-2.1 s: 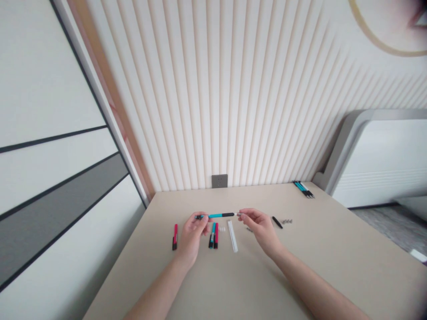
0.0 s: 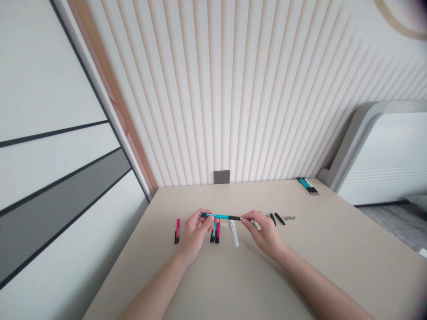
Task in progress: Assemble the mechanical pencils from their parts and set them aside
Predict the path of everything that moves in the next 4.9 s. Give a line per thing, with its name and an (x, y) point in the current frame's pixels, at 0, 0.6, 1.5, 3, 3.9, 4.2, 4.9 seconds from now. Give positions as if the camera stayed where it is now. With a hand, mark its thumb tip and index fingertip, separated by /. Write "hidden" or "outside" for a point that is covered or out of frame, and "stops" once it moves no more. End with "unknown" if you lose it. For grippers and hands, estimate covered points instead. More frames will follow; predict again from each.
teal pencil with black grip: (222, 217) (218, 221) (217, 223) (219, 225) (292, 185) (299, 187) (301, 186)
left hand: (214, 217)/(212, 216) (211, 217)/(210, 218) (218, 220)/(207, 200) (219, 224)/(208, 201) (227, 241)/(239, 240) (228, 243)/(238, 244) (229, 244)/(240, 244)
right hand: (245, 221)/(241, 223) (237, 229)/(237, 243) (226, 242)/(225, 262) (228, 248)/(228, 252) (301, 193)/(298, 197) (308, 195)/(307, 199) (312, 195)/(310, 198)

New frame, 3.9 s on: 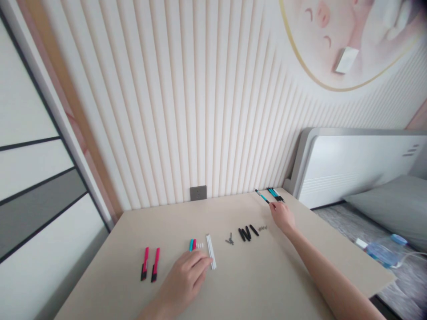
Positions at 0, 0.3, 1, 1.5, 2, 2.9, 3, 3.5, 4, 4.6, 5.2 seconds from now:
teal pencil with black grip: (264, 197) (270, 199) (271, 197) (273, 195) (273, 196) (273, 195) (273, 196) (272, 195) (271, 198) stops
left hand: (204, 267)/(216, 263) (205, 269)/(216, 268) (206, 270)/(218, 268) (207, 271)/(219, 269) (207, 272)/(219, 269) (209, 272)/(220, 270) (209, 272)/(220, 271) (207, 271)/(219, 269) (190, 252)/(196, 251) (187, 252)/(190, 249) (191, 258)/(196, 253)
right hand: (272, 205)/(270, 208) (278, 205)/(278, 210) (281, 205)/(280, 208) (280, 204)/(279, 205) (282, 205)/(282, 208) (281, 203)/(282, 206) (282, 203)/(283, 206) (281, 203)/(281, 205) (252, 211)/(251, 212) (235, 226)/(234, 229) (241, 223)/(240, 226)

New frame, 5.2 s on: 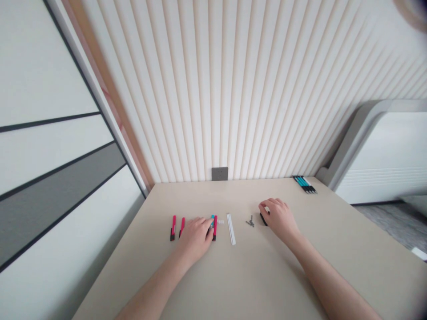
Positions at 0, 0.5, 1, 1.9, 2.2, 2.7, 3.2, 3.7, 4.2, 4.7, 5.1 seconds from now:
teal barrel with black clip: (211, 224) (209, 223) (206, 223) (227, 226) (226, 227) (224, 224) (215, 215) (220, 221) (222, 224) (222, 225) (225, 228)
left hand: (211, 229)/(215, 225) (209, 227)/(212, 223) (207, 227)/(209, 217) (216, 228)/(222, 225) (217, 228)/(225, 225) (218, 226)/(223, 223) (211, 220)/(214, 219) (215, 225)/(217, 222) (217, 228)/(219, 226) (219, 230)/(220, 227) (221, 232)/(223, 229)
right hand: (262, 206)/(261, 208) (253, 214)/(252, 217) (250, 216)/(249, 220) (240, 229)/(234, 222) (238, 231)/(233, 231) (237, 226)/(232, 224) (223, 224)/(223, 222) (238, 221)/(234, 221) (235, 224)/(230, 223) (234, 227)/(231, 225) (237, 229)/(234, 227)

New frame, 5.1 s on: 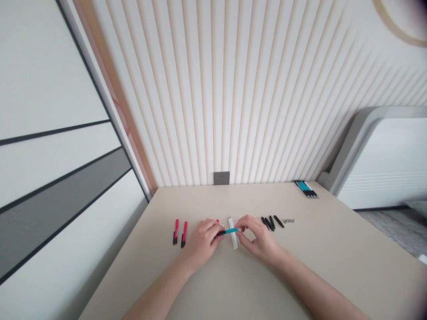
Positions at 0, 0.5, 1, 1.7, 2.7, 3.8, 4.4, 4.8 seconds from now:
teal barrel with black clip: (228, 232) (222, 225) (219, 218) (222, 221) (220, 220) (219, 220) (221, 224) (220, 224)
thin white refill tube: (234, 235) (234, 235) (234, 235) (236, 236) (239, 221) (233, 219) (234, 223) (230, 226)
left hand: (223, 236)/(225, 233) (220, 230)/(223, 227) (214, 223)/(216, 222) (215, 225)/(218, 223) (213, 224)/(215, 223) (212, 222)/(214, 221) (216, 227)/(217, 226) (214, 227)/(216, 225)
right hand: (239, 233)/(236, 231) (240, 228)/(234, 221) (238, 234)/(235, 234) (239, 238)/(236, 241) (245, 223)/(243, 225) (245, 221)/(242, 221) (244, 223)/(242, 225) (247, 219)/(241, 217)

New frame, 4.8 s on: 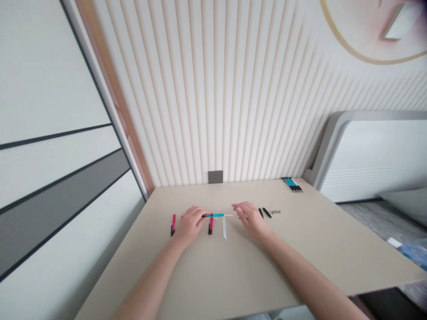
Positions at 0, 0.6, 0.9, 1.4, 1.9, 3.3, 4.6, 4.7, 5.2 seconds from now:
right hand: (237, 209)/(232, 209) (281, 203)/(277, 202) (271, 207)/(268, 206) (252, 214)/(248, 213) (257, 210)/(255, 211) (245, 217)/(245, 220) (243, 219)/(238, 220) stops

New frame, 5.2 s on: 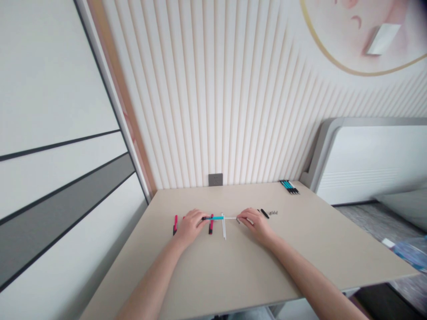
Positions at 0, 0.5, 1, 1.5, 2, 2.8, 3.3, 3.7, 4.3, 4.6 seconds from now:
black grip section: (254, 216) (254, 216) (254, 216) (249, 214) (244, 211) stops
right hand: (242, 219)/(237, 220) (238, 221)/(234, 214) (255, 210)/(252, 211) (249, 215)/(246, 212) (246, 211)/(245, 207) (245, 213)/(246, 211) stops

